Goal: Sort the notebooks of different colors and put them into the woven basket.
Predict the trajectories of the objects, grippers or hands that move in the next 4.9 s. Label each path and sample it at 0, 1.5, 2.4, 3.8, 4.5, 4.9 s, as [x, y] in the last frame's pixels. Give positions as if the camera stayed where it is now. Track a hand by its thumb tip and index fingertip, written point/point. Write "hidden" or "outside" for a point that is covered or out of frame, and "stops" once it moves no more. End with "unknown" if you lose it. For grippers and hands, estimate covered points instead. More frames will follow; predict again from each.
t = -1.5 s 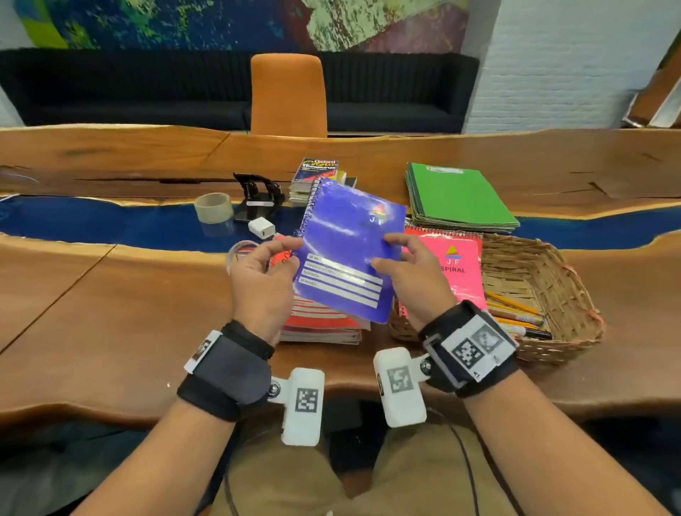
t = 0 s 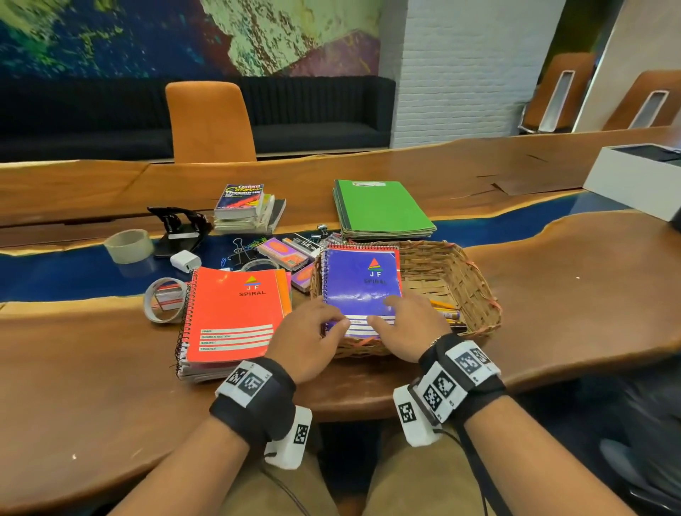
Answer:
red spiral notebook: [234, 314] [232, 254] [360, 291] stops
orange spiral notebook: hidden [234, 330] [234, 330] [204, 302] [189, 297] [182, 255]
hot pink spiral notebook: hidden hidden hidden [269, 323] [249, 333] [235, 335]
left hand: [348, 318]/[349, 324] [193, 270]/[197, 269] [333, 317]/[336, 301] [171, 305]/[173, 271] [152, 301]/[129, 287] [183, 268]/[167, 249]
right hand: [369, 314]/[381, 305] [286, 289]/[282, 260] [404, 321]/[401, 325] [271, 309]/[271, 312] [236, 394]/[241, 341] [273, 277]/[282, 251]

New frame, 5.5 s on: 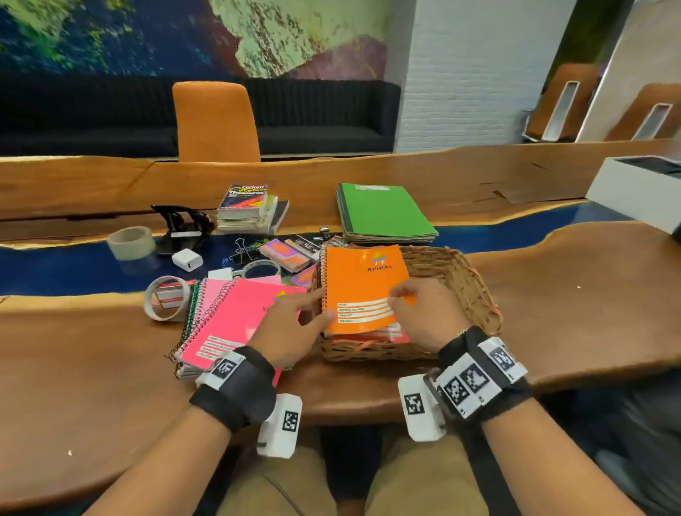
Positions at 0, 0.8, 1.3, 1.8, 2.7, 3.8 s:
orange spiral notebook: [365, 287] [335, 307] [335, 307] [335, 307] [335, 307] hidden
hot pink spiral notebook: [238, 325] [255, 327] [235, 331] [197, 319] [342, 271] [366, 294]
left hand: [333, 311]/[329, 283] [260, 329]/[245, 278] [203, 330]/[194, 314] [145, 291]/[160, 295] [299, 274]/[291, 253] [326, 293]/[324, 296]
right hand: [391, 296]/[388, 296] [307, 318]/[313, 310] [231, 362]/[252, 333] [253, 298]/[249, 306] [375, 287]/[376, 261] [359, 311]/[368, 303]

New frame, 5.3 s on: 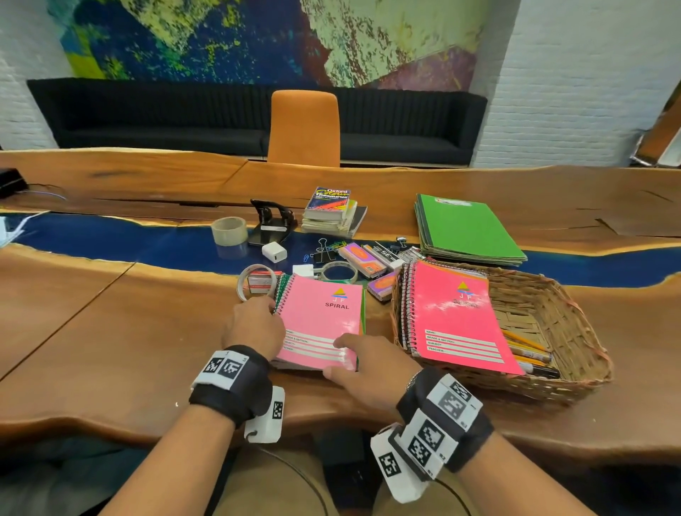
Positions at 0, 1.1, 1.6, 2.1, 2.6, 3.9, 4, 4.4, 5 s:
light pink spiral notebook: [317, 322] [317, 317] [325, 289] [503, 261] [595, 309] [565, 328] stops
dark green spiral notebook: hidden [308, 340] [308, 340] [308, 340] [308, 340] [317, 325] [311, 325] [303, 287] [443, 280]
left hand: [279, 311]/[275, 300] [260, 284]/[261, 254] [288, 261]/[292, 275] [433, 269]/[424, 245] [517, 354]/[513, 320] [290, 316]/[273, 290] [278, 320]/[268, 312] [258, 273]/[257, 272] [397, 290]/[386, 253]
right hand: [325, 367]/[333, 337] [324, 348]/[335, 316] [326, 334]/[334, 304] [497, 296]/[490, 270] [605, 330]/[595, 296] [341, 329]/[347, 314] [331, 329]/[337, 312] [325, 324]/[334, 306] [459, 315]/[455, 275]

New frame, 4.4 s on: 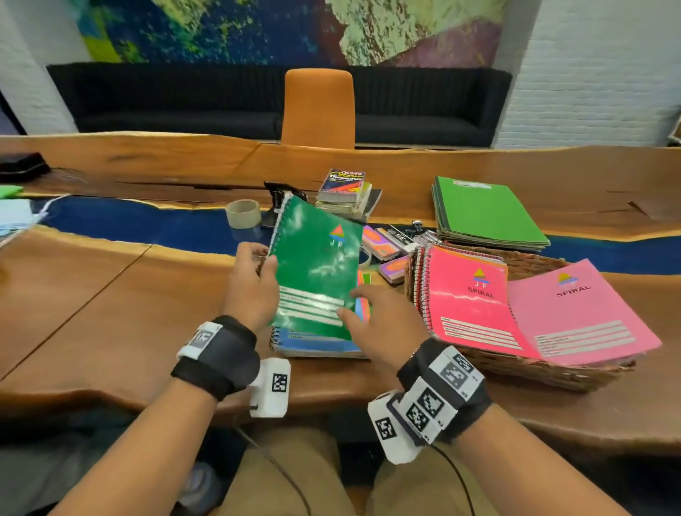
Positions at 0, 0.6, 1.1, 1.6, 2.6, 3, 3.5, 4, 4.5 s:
dark green spiral notebook: [315, 268] [461, 261] [603, 301] [583, 317] [597, 320] stops
light blue spiral notebook: [314, 342] [314, 342] [314, 342] [314, 342] [317, 308] [316, 243] [466, 261] [607, 288] [591, 302]
left hand: [270, 255]/[269, 253] [412, 273]/[401, 235] [492, 335]/[472, 292] [498, 352]/[473, 296] [280, 308]/[278, 306] [269, 244]/[271, 239] [398, 259]/[397, 238] [533, 365]/[529, 322] [522, 371]/[528, 331]
right hand: [337, 306]/[347, 288] [477, 299]/[473, 258] [635, 321]/[628, 290] [625, 313]/[616, 298] [322, 339]/[325, 312] [331, 300]/[341, 268] [461, 305]/[499, 261] [619, 301]/[635, 286] [650, 309]/[655, 295]

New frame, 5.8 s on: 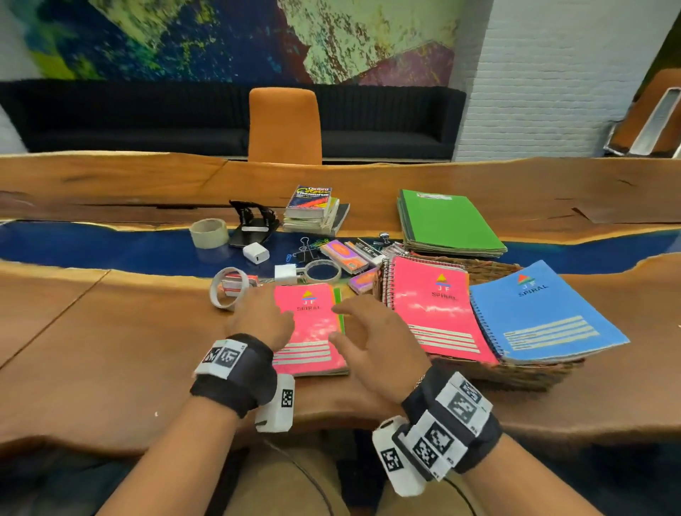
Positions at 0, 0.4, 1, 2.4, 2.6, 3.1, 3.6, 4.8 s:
hot pink spiral notebook: [306, 329] [274, 321] [351, 253] [553, 309] [532, 305] stops
orange spiral notebook: hidden [313, 333] [313, 333] [313, 333] [313, 333] [288, 318] [363, 264] [427, 303]
lime green spiral notebook: hidden hidden hidden hidden hidden [284, 371] [284, 371] [307, 332]
left hand: [287, 312]/[283, 290] [239, 305]/[246, 297] [297, 256]/[292, 233] [427, 316]/[423, 296] [330, 307]/[327, 293] [252, 304]/[258, 289] [315, 264]/[305, 240] [279, 346]/[278, 319]
right hand: [330, 335]/[329, 310] [295, 339]/[294, 317] [383, 290]/[404, 260] [484, 285]/[494, 271] [379, 294]/[384, 281] [308, 322]/[314, 306] [376, 291]/[394, 266] [322, 326]/[329, 305]

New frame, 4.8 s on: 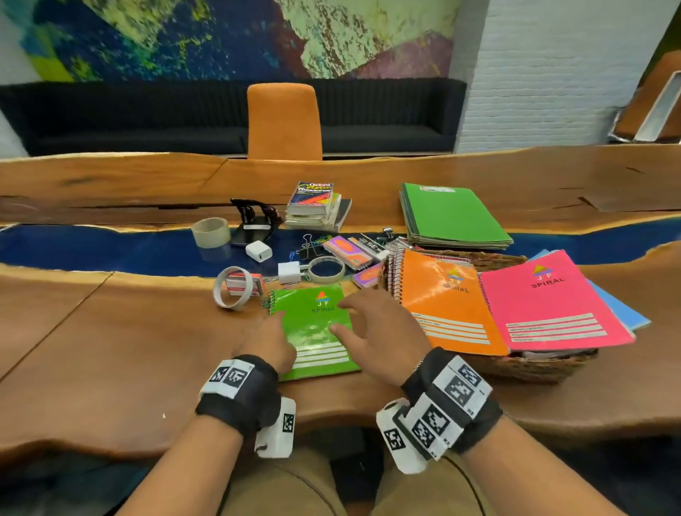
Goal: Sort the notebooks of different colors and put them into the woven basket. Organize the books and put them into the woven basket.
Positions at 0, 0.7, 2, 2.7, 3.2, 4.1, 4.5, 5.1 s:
lime green spiral notebook: [315, 330] [322, 341] [532, 307] [589, 312] stops
stack of books with Oxford thesaurus: [316, 206] [316, 206] [316, 206] [316, 206] [316, 206] [316, 200] [318, 189] [299, 199]
left hand: [287, 344]/[285, 317] [302, 334]/[300, 333] [527, 335]/[503, 315] [421, 224]/[414, 221] [313, 170]/[308, 179] [310, 192]/[309, 204] [316, 177]/[321, 193] [302, 208]/[291, 188]
right hand: [331, 324]/[337, 303] [315, 375]/[314, 347] [607, 308]/[622, 302] [413, 182]/[423, 182] [329, 176]/[337, 183] [323, 187]/[336, 203] [316, 174]/[325, 192] [299, 205]/[343, 189]

